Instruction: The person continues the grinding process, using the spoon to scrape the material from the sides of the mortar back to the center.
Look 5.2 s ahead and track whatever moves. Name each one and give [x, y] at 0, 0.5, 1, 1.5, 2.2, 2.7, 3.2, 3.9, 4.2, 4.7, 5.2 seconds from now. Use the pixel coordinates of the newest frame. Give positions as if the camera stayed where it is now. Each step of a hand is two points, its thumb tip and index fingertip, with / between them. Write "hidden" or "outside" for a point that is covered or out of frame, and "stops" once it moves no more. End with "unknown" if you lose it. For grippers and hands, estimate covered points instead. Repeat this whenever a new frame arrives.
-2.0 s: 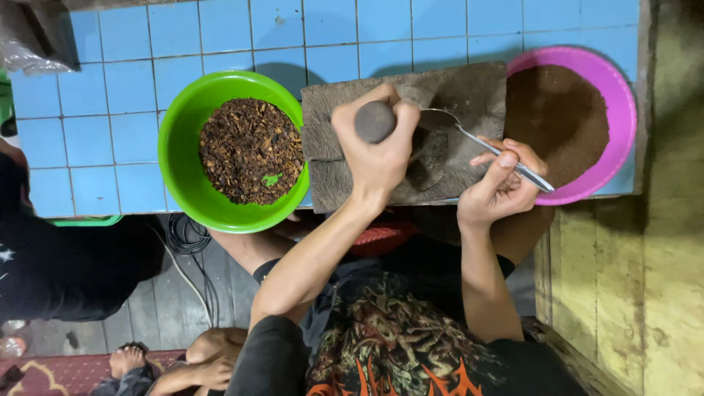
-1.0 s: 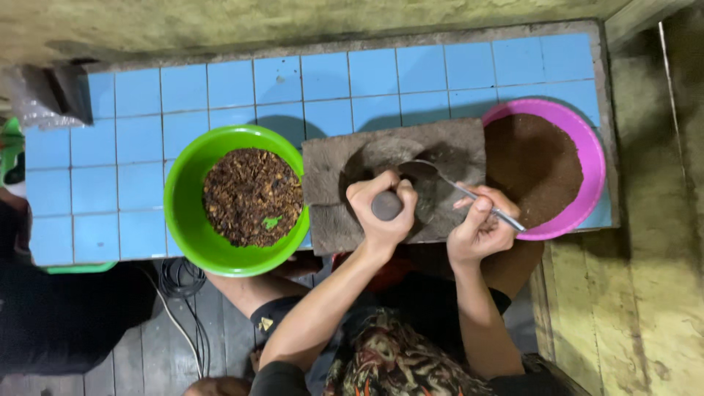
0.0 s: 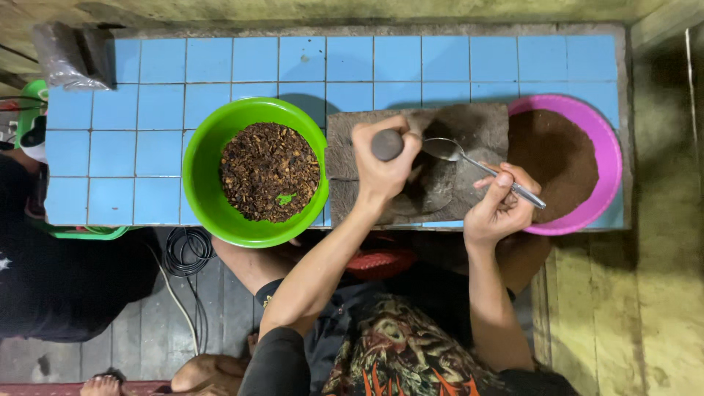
dark long pestle: [388, 146] [382, 155] [391, 157] [383, 161] [379, 165] [389, 155] [382, 161] [397, 157] [372, 159] [397, 163] [402, 154]
left hand: [419, 134]/[404, 156] [404, 134]/[399, 161] [413, 134]/[403, 163] [417, 142]/[403, 174] [417, 143]/[407, 173] [419, 143]/[411, 168] [405, 141]/[405, 167] [418, 139]/[408, 165] [392, 131]/[398, 163] [427, 148]/[411, 173] [437, 145]/[418, 168]

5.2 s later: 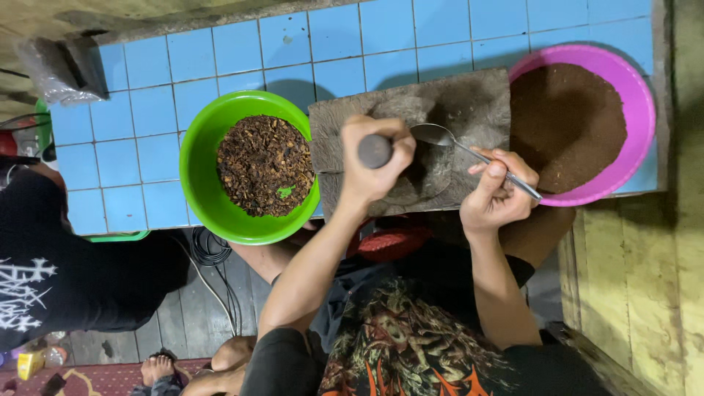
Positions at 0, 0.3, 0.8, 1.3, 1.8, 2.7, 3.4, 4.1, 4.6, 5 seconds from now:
dark long pestle: [376, 151] [370, 148] [387, 151] [356, 154] [367, 138] [356, 159] [355, 166] [360, 151] [361, 141] [376, 140]
left hand: [414, 136]/[397, 164] [396, 129]/[386, 160] [409, 130]/[402, 157] [393, 132]/[381, 161] [394, 122]/[387, 148] [397, 129]/[384, 163] [385, 132]/[379, 169] [390, 122]/[386, 157] [390, 118]/[388, 149] [395, 120]/[389, 146]

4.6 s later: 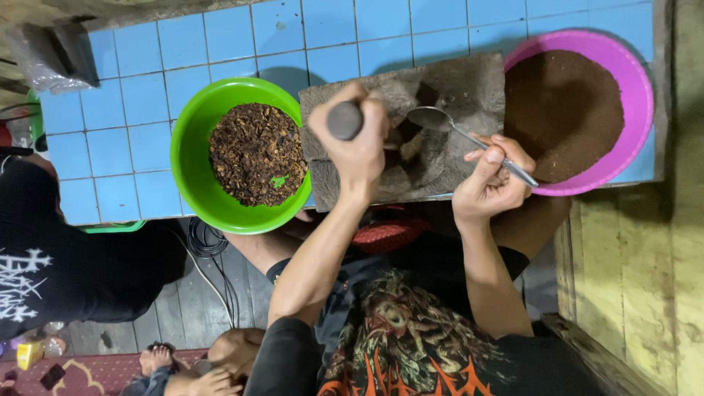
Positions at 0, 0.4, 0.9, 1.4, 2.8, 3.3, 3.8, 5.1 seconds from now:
dark long pestle: [349, 122] [366, 123] [338, 126] [340, 143] [312, 150] [312, 151] [306, 151] [304, 153]
metal spoon: [472, 139] [470, 134] [471, 136] [470, 147] [443, 146] [432, 149] [447, 142] [429, 157]
left hand: [378, 98]/[377, 131] [385, 102]/[379, 129] [381, 105]/[369, 138] [311, 112]/[319, 148] [217, 154]/[232, 173] stops
right hand: [500, 149]/[499, 141] [498, 147]/[498, 134] [497, 148]/[498, 139] [492, 146]/[493, 141] [429, 133]/[430, 129] [420, 133]/[418, 136] [444, 132]/[443, 131] [406, 125]/[407, 119]

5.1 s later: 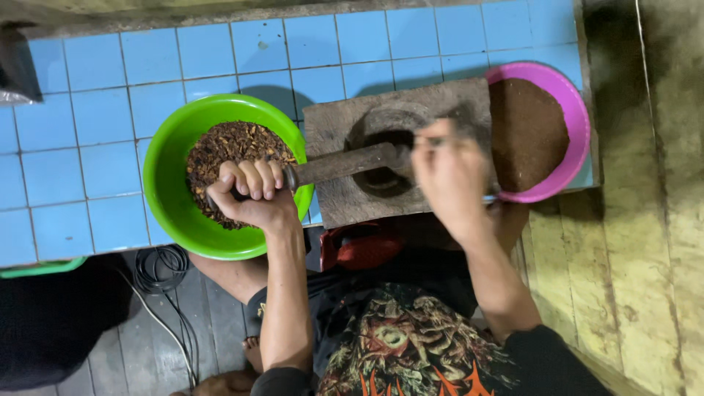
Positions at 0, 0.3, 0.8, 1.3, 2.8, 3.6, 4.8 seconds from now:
metal spoon: [440, 171] [422, 158] [446, 152] [433, 140] [406, 169] [428, 160] [418, 165]
left hand: [230, 177]/[241, 196] [230, 178]/[242, 196] [234, 177]/[243, 194] [232, 178]/[242, 195] [223, 197]/[250, 210] stops
right hand: [416, 142]/[418, 137] [404, 155]/[405, 154] [449, 144]/[452, 138] [438, 133]/[440, 128] [412, 179]/[398, 179] [427, 162]/[418, 159] [426, 171]/[416, 169]

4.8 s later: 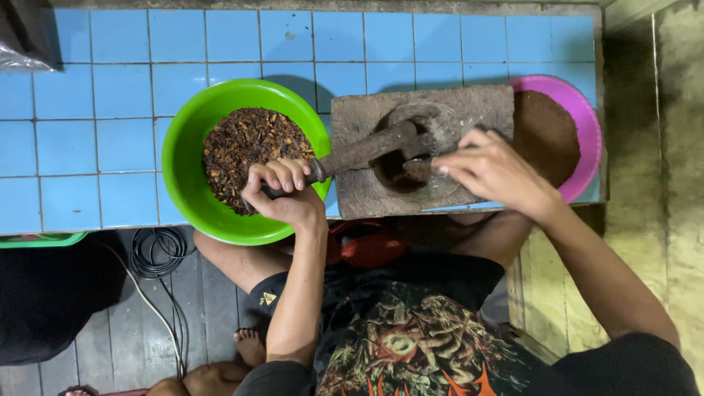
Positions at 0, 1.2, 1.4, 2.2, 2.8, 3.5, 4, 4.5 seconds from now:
dark long pestle: [338, 161] [340, 161] [340, 161] [341, 161] [341, 160] [342, 161] [367, 153] [405, 148]
metal spoon: [440, 165] [444, 150] [443, 157] [453, 163] [447, 161] [464, 168] [522, 138] [533, 134]
left hand: [251, 175]/[275, 190] [254, 173]/[277, 189] [254, 172]/[277, 190] [254, 172]/[275, 189] [257, 173]/[277, 190] [256, 172]/[277, 190] [295, 140]/[309, 166] [423, 120]/[421, 152]
right hand: [448, 172]/[438, 169] [444, 157]/[434, 154] [447, 160]/[439, 158] [445, 165]/[441, 161] [436, 163]/[433, 158] [462, 170]/[461, 168] [543, 135]/[543, 135] [571, 142]/[550, 137]

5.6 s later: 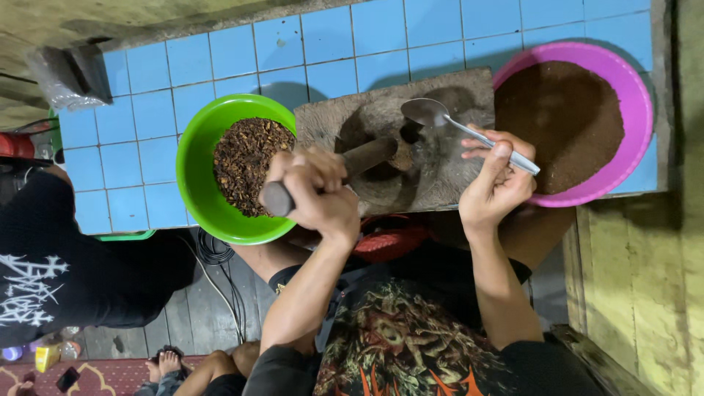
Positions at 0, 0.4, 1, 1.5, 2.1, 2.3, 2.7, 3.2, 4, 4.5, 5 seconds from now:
dark long pestle: [345, 166] [347, 168] [347, 164] [348, 163] [345, 164] [345, 164] [337, 166] [333, 162] [324, 168] [330, 151] [352, 158]
left hand: [304, 156]/[317, 190] [337, 143]/[352, 178] [322, 144]/[331, 174] [336, 139]/[344, 170] [357, 137]/[358, 170] [358, 137]/[365, 168] [359, 137]/[370, 166] [365, 133]/[362, 169] [346, 134]/[351, 170] [350, 124]/[354, 155] [369, 135]/[369, 165]
right hand: [503, 146]/[486, 137] [500, 149]/[484, 141] [495, 147]/[481, 139] [493, 145]/[478, 137] [494, 146]/[478, 139] [495, 149]/[479, 141] [494, 146]/[479, 139] stops

